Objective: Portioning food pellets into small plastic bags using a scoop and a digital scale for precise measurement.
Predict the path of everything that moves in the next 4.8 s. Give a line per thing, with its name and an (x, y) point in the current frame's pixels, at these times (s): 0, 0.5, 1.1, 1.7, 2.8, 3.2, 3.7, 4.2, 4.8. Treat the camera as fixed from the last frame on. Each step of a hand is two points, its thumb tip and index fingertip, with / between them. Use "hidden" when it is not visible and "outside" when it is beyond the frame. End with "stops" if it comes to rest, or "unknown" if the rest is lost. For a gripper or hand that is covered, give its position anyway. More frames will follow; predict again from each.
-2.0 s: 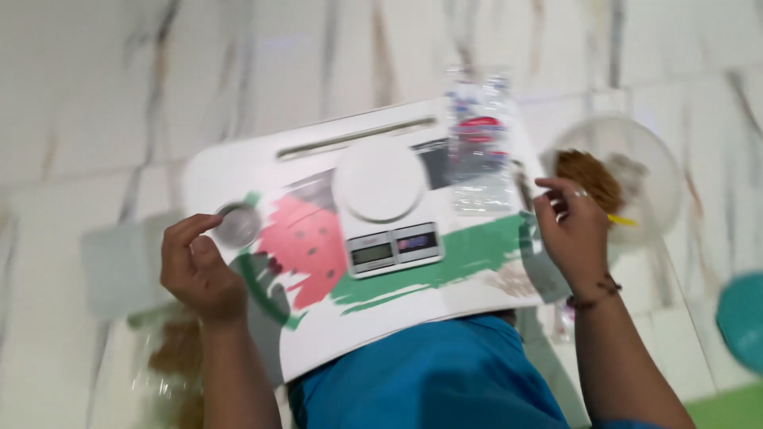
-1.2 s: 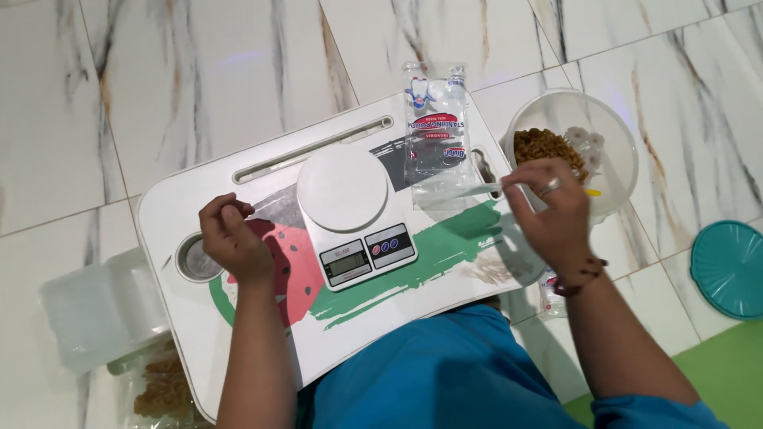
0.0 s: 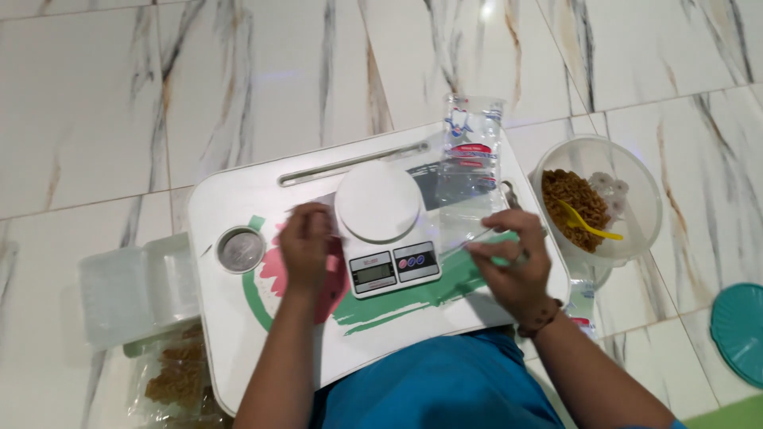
small clear plastic bag: (465, 226) (379, 237) (372, 217) (374, 215) (376, 222) (386, 220) (381, 227) (380, 240) (386, 238)
left hand: (319, 215)/(327, 212) (386, 253)/(381, 252) (388, 246)/(382, 255) (388, 249)/(387, 260) (395, 258)/(389, 254) (391, 252)/(384, 250) (374, 243)/(372, 257) (410, 267)/(357, 211) (404, 251)/(378, 210)
right hand: (464, 240)/(472, 244) (382, 264)/(383, 256) (391, 264)/(390, 244) (393, 264)/(390, 243) (402, 248)/(394, 245) (390, 261)/(395, 257) (382, 254)/(396, 256) (396, 252)/(407, 264) (401, 247)/(383, 239)

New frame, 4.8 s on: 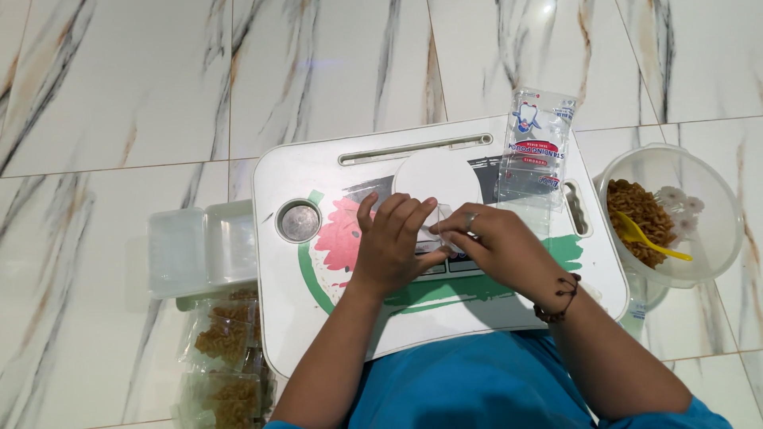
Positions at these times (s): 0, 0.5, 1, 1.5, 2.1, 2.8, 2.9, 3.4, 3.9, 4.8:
yellow plastic scoop: (641, 238) (641, 238) (641, 238) (641, 238) (643, 217) (649, 195) (657, 195) (645, 180) (472, 192) (515, 156)
small clear plastic bag: (432, 229) (429, 230) (441, 230) (428, 226) (396, 223) (397, 223) (396, 222) (401, 224) (417, 220) (395, 210)
left hand: (453, 242)/(435, 198) (448, 245)/(432, 198) (439, 242)/(437, 212) (436, 227)/(407, 201) (422, 221)/(381, 197) (425, 226)/(378, 198) (427, 228)/(379, 197) (436, 229)/(398, 200) (447, 233)/(408, 184) (419, 227)/(386, 180)
right hand: (454, 237)/(437, 227) (445, 244)/(437, 228) (433, 244)/(432, 222) (469, 229)/(461, 217) (660, 230)/(661, 238) (672, 209)/(670, 226) (677, 212)/(670, 221) (682, 197)/(681, 195) (519, 188)/(521, 176) (554, 175)/(560, 172)

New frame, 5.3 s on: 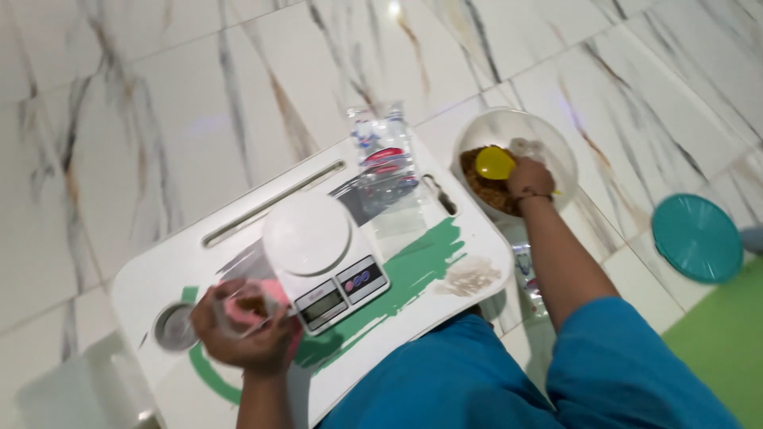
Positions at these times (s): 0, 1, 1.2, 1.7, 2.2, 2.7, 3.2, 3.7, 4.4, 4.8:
yellow plastic scoop: (497, 164) (482, 148) (437, 159) (245, 239) (328, 180) (361, 169) (425, 142) (402, 150) (281, 257) (339, 202)
small clear plastic bag: (248, 309) (264, 299) (276, 285) (266, 275) (279, 246) (279, 246) (279, 246) (279, 246) (262, 283) (202, 316)
left hand: (282, 298)/(214, 290) (297, 283)/(245, 275) (307, 279)/(250, 270) (298, 270)/(225, 259) (261, 299)/(193, 253) (191, 309)/(172, 268) (138, 327)/(141, 289) (136, 330)/(142, 291) (280, 281)/(260, 254) (147, 291)/(150, 293)
right hand: (516, 164)/(516, 167) (511, 156)/(513, 152) (471, 162)/(475, 159) (302, 240)/(304, 203) (337, 204)/(339, 206) (370, 200)/(382, 177) (418, 168)/(422, 162) (401, 175)/(405, 171) (318, 271)/(300, 256) (358, 224)/(366, 202)

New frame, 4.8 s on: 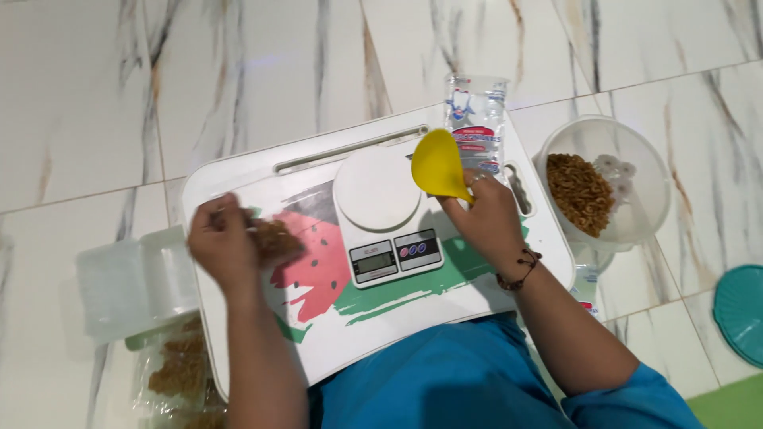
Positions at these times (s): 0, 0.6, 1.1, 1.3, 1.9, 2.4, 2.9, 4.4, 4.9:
yellow plastic scoop: (439, 167) (463, 270) (484, 305) (528, 262) (536, 155) (475, 154) (402, 214) (375, 226) (360, 224)
small clear plastic bag: (467, 209) (467, 209) (479, 242) (481, 241) (434, 211) (345, 195) (356, 207) (349, 203) (343, 207)
left hand: (227, 200)/(229, 203) (217, 196)/(191, 188) (221, 203)/(202, 190) (221, 200)/(205, 191) (373, 224)/(370, 194) (337, 215)/(334, 212) (392, 247)/(379, 248) (382, 250)/(369, 235) (376, 239)/(359, 250)
right hand: (441, 195)/(454, 176) (473, 286)/(470, 241) (501, 298)/(491, 281) (519, 265)/(523, 256) (493, 189)/(486, 188) (444, 189)/(440, 179) (374, 240)/(375, 233) (378, 236)/(373, 233) (387, 241)/(375, 235)

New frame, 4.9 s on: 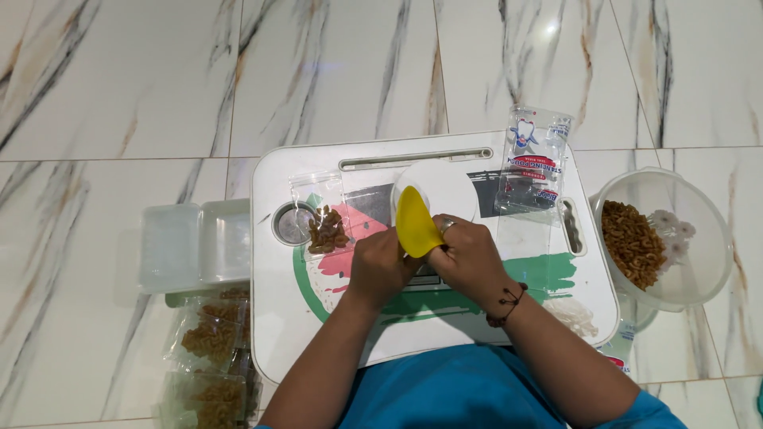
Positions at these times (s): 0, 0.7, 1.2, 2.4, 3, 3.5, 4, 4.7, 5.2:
yellow plastic scoop: (416, 224) (448, 219) (450, 226) (441, 217) (435, 227) (513, 204) (627, 223) (613, 227) (636, 213)
small clear plastic bag: (405, 205) (430, 252) (424, 246) (430, 246) (428, 249) (414, 228) (393, 227) (383, 230) (391, 232)
left hand: (432, 239)/(412, 248) (452, 273)/(437, 215) (454, 258)/(435, 209) (453, 244)/(428, 219) (455, 243)/(428, 213) (447, 243)/(409, 199) (399, 239)/(372, 215) (399, 244)/(356, 233) (415, 238)/(387, 237)
right hand: (439, 244)/(428, 237) (457, 251)/(453, 246) (452, 237)/(454, 223) (454, 246)/(457, 235) (449, 257)/(439, 234) (513, 239)/(513, 207) (658, 226)/(658, 239) (633, 242)/(628, 247) (666, 226)/(665, 220)

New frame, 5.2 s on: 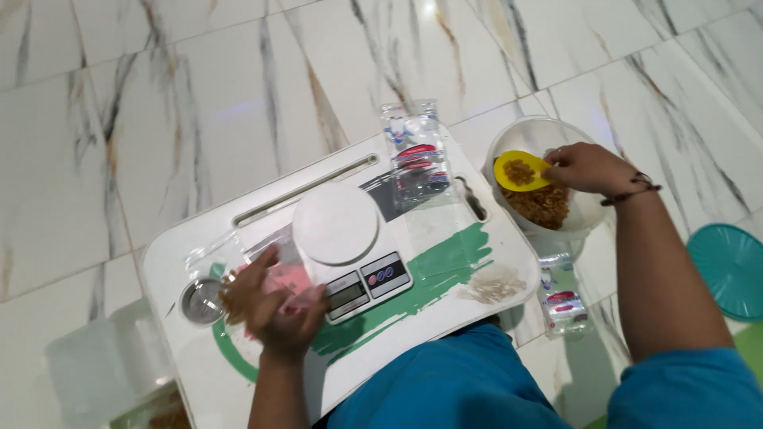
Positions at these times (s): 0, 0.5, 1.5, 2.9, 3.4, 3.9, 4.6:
yellow plastic scoop: (525, 172) (372, 221) (550, 185) (532, 158) (371, 217) (317, 257) (311, 255)
small clear plastic bag: (292, 284) (319, 271) (300, 282) (295, 281) (317, 276) stops
left hand: (321, 279)/(288, 292) (350, 269)/(305, 255) (333, 277)/(290, 282) (324, 275)/(283, 287) (352, 272)/(311, 267) (347, 270)/(307, 257) (342, 267)/(301, 257)
right hand: (550, 175)/(550, 169) (400, 212)/(393, 197) (574, 201)/(584, 197) (559, 163)/(561, 153) (400, 203)/(398, 186) (357, 251)/(360, 242) (353, 249)/(346, 229)

